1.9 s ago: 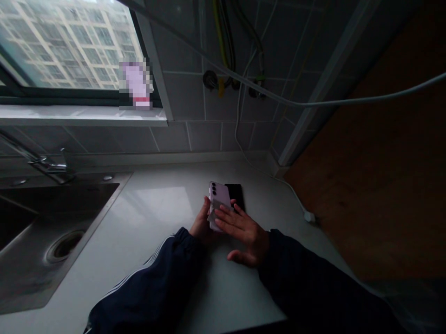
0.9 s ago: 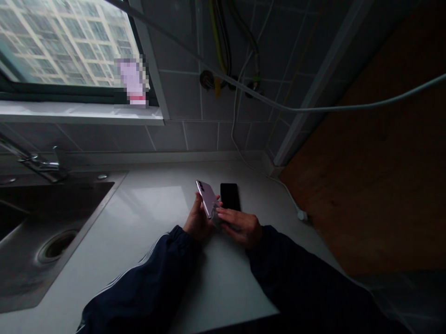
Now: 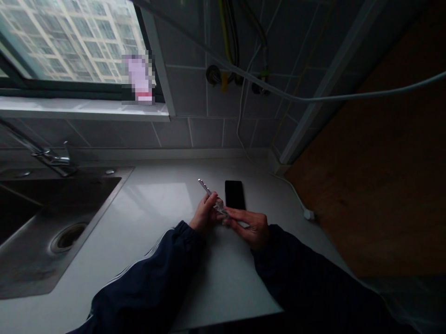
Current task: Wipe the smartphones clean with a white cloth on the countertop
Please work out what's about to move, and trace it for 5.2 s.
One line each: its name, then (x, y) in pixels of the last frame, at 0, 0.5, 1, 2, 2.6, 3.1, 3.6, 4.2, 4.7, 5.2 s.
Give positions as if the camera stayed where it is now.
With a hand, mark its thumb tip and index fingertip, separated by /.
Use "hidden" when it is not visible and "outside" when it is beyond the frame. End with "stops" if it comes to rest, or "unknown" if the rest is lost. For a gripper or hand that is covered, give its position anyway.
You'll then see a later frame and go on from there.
lilac smartphone: (213, 198) (209, 200) (206, 202) stops
small white cloth: (222, 211) (234, 206) (241, 197) (244, 194) (242, 196) (243, 195) (243, 197) (248, 190) (239, 193) (239, 188)
right hand: (228, 222)/(222, 212) (237, 205)/(236, 202) (246, 192)/(245, 196) (250, 189)/(250, 193) (248, 190)/(248, 193) (249, 189)/(249, 193) (248, 190)/(249, 194) (255, 185)/(256, 189) (242, 201)/(237, 197) (231, 211)/(234, 186)

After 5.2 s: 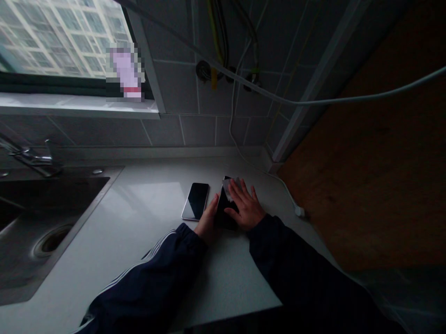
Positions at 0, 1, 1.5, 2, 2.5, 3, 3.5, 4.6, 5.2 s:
small white cloth: (231, 186) (237, 186) (236, 187) (217, 207) (231, 193) (218, 216) (225, 200) (222, 209) (223, 218)
left hand: (219, 192)/(230, 189) (221, 194)/(235, 191) (218, 194)/(234, 193) (209, 191)/(230, 193) (205, 190)/(228, 191) (199, 191)/(223, 191) stops
right hand: (223, 210)/(227, 185) (227, 205)/(230, 181) (227, 205)/(228, 183) (215, 233)/(210, 208) (232, 203)/(225, 194) (228, 229)/(215, 224) (229, 222)/(219, 201) (229, 224)/(220, 218) (230, 225)/(223, 226)

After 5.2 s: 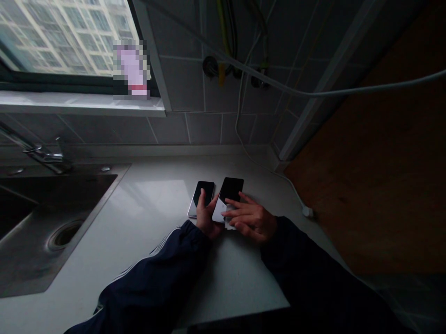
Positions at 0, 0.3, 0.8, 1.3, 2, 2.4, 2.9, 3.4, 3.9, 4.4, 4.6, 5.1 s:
white smartphone: (229, 201) (228, 201) (226, 199) (226, 199) (231, 201) (237, 207) (237, 209) (237, 207) stops
small white cloth: (229, 217) (237, 197) (237, 197) (234, 197) (232, 191) (239, 181) (240, 181) (236, 188) (239, 188) (231, 196) (241, 188) (232, 196)
left hand: (204, 189)/(227, 190) (205, 189)/(228, 189) (204, 189)/(224, 189) (204, 189)/(225, 188) (212, 188)/(230, 189) (225, 193)/(236, 188) (222, 192)/(235, 188) (219, 192)/(231, 193) (218, 192)/(231, 193) (215, 191)/(234, 193) (217, 189)/(235, 190) (217, 190)/(237, 193)
right hand: (237, 224)/(229, 225) (239, 204)/(232, 200) (240, 205)/(231, 197) (236, 208)/(229, 199) (231, 217)/(224, 199) (234, 210)/(230, 188) (233, 208)/(232, 186) (230, 214)/(226, 194) (232, 209)/(228, 192) (230, 214)/(223, 204) (238, 201)/(232, 192) (232, 213)/(224, 205)

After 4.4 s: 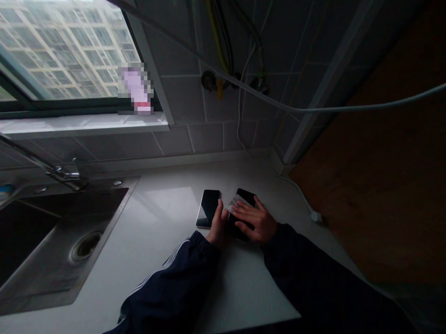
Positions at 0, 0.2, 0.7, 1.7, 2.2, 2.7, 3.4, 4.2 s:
small white cloth: (237, 205) (247, 196) (238, 205) (247, 194) (230, 212) (230, 212) (236, 208) (240, 201)
right hand: (237, 223)/(229, 213) (244, 209)/(238, 200) (239, 222)/(231, 214) (242, 213)/(239, 193) (232, 234)/(223, 218) (231, 233)/(223, 217) (234, 224)/(227, 211) (239, 212)/(234, 199)

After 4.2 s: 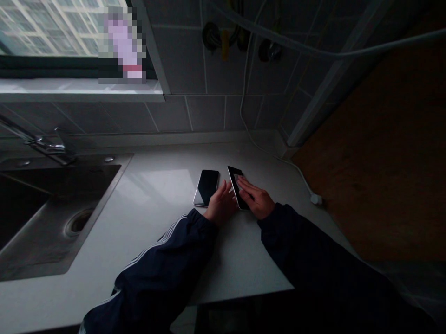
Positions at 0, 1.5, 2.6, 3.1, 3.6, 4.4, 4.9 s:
white smartphone: (238, 188) (254, 180) (243, 192) (237, 190) (246, 198) (233, 190) (233, 189)
small white cloth: (240, 181) hidden (259, 169) (240, 177) (250, 172) (229, 199) (228, 198)
left hand: (225, 178)/(241, 177) (235, 187)/(234, 176) (227, 182)/(249, 182) (222, 180)/(241, 178) (237, 188)/(258, 198) (215, 180)/(241, 184) (219, 180)/(242, 183)
right hand: (239, 192)/(234, 180) (257, 177)/(253, 170) (262, 174)/(259, 164) (237, 201)/(232, 180) (245, 189)/(241, 171) (234, 219)/(223, 208) (232, 221)/(223, 207)

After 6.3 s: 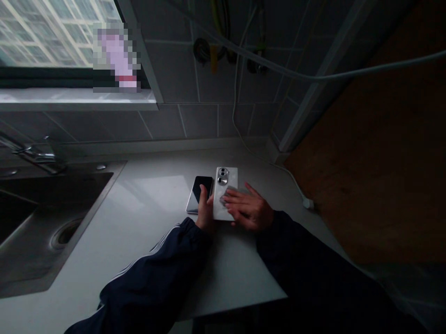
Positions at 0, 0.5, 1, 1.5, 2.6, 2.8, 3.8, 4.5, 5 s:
lilac smartphone: (199, 195) (199, 195) (199, 195) (199, 195) (199, 195) (199, 195) (200, 192) (201, 189) (212, 186)
white smartphone: (226, 194) (233, 200) (235, 202) (222, 193) (236, 195) (235, 195) (236, 194) (235, 198) (235, 199)
small white cloth: (228, 197) (246, 174) (238, 178) (226, 202) (252, 219) (255, 220) (252, 213) hidden hidden
left hand: (204, 185)/(229, 185) (219, 189)/(240, 190) (223, 191)/(241, 192) (201, 185)/(229, 186) (239, 205)/(232, 182) (238, 202)/(224, 178) (214, 194)/(205, 176) (210, 191)/(207, 173) (220, 193)/(209, 169)
right hand: (231, 211)/(222, 209) (238, 195)/(241, 170) (236, 199)/(229, 182) (229, 218)/(222, 214) (237, 191)/(233, 200) (237, 191)/(237, 198) (235, 194)/(238, 198) (234, 200)/(240, 184) (234, 200)/(239, 184)

